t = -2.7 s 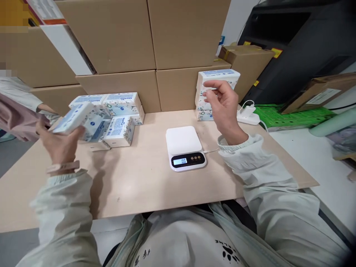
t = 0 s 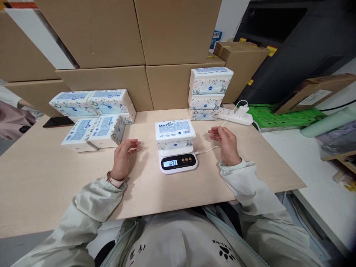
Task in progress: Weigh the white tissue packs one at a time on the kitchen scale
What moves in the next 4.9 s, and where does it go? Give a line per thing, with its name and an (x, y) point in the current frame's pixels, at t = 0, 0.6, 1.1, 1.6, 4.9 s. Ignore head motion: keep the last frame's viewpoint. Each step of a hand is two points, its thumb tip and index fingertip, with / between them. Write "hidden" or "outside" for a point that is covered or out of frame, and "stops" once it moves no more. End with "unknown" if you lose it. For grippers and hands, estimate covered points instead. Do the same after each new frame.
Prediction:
white tissue pack with blue print: (175, 134) (175, 134) (195, 106) (219, 59) (217, 58)
white tissue pack with blue print: (110, 102) (110, 102) (110, 102) (110, 102) (174, 134)
left hand: (131, 140)/(137, 141) (139, 144)/(152, 139) (171, 118)/(178, 113) unknown
right hand: (218, 125)/(213, 129) (207, 132)/(197, 130) (212, 123)/(211, 101) (234, 59)/(240, 50) (187, 140)/(192, 117)

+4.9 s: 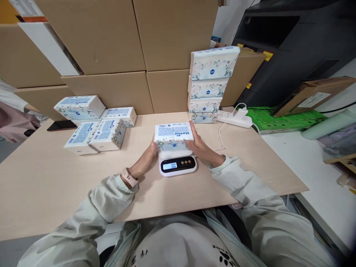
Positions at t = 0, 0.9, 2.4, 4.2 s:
white tissue pack with blue print: (174, 136) (174, 137) (174, 137) (208, 127)
left hand: (155, 141)/(166, 137) (127, 144)/(134, 145) (127, 145)/(135, 144) (195, 124)/(192, 119)
right hand: (186, 142)/(191, 120) (239, 129)/(233, 121) (236, 129)/(227, 122) (225, 126)/(228, 121)

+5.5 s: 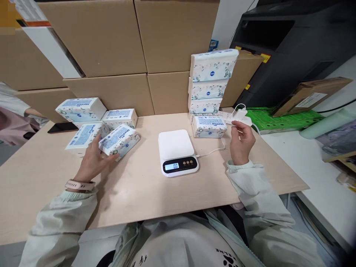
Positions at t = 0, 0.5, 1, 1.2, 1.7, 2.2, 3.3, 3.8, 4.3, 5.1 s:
white tissue pack with blue print: (120, 142) (159, 132) (177, 138) (177, 138) (177, 138) (177, 138) (177, 138) (177, 138) (177, 138) (180, 134)
left hand: (121, 154)/(104, 133) (150, 152)/(141, 121) (168, 152)/(165, 124) (149, 145)/(144, 125) (126, 146)/(138, 137) stops
right hand: (233, 127)/(233, 122) (195, 141)/(192, 122) (197, 142)/(195, 128) (212, 138)/(205, 126) (222, 136)/(210, 130) (222, 137)/(210, 132) (221, 137)/(208, 133) (220, 137)/(208, 134) (217, 139)/(206, 134) (202, 142)/(194, 133)

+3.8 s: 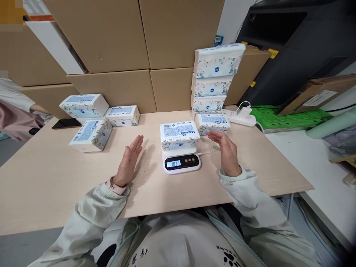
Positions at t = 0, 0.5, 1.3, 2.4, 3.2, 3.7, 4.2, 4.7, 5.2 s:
white tissue pack with blue print: (180, 136) (180, 136) (183, 132) (215, 116) stops
white tissue pack with blue print: (91, 135) (91, 135) (91, 135) (95, 133) (181, 135) stops
right hand: (223, 135)/(211, 132) (220, 137)/(209, 132) (205, 140)/(197, 131) (227, 131)/(226, 127) unknown

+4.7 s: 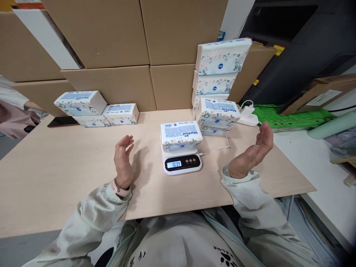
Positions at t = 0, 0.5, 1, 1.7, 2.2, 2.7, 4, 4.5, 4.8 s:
white tissue pack with blue print: (181, 136) (181, 136) (181, 136) (181, 136) (179, 136) (231, 98) stops
white tissue pack with blue print: (121, 113) (121, 113) (121, 113) (121, 113) (121, 113) (121, 113) (124, 115) (127, 133) (131, 131)
left hand: (122, 145)/(129, 138) (122, 145)/(129, 138) (121, 145)/(128, 138) (123, 146)/(131, 137) (158, 149)/(166, 135) (215, 113)/(215, 83) (140, 110)/(133, 106) unknown
right hand: (254, 145)/(266, 125) (254, 147)/(267, 127) (251, 147)/(262, 128) (232, 145)/(216, 137) (197, 152)/(193, 137) (224, 121)/(255, 98) (242, 128)/(264, 113) (155, 119)/(154, 126) (133, 114)/(131, 125)

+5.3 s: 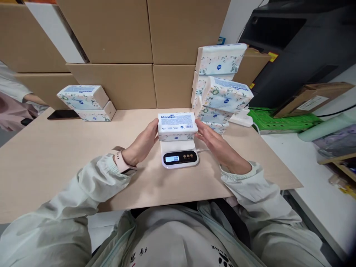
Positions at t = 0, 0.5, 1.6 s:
left hand: (160, 117)/(174, 117) (131, 133)/(138, 127) (130, 137)/(142, 133)
right hand: (203, 128)/(195, 119) (225, 135)/(213, 133) (231, 137)/(216, 134)

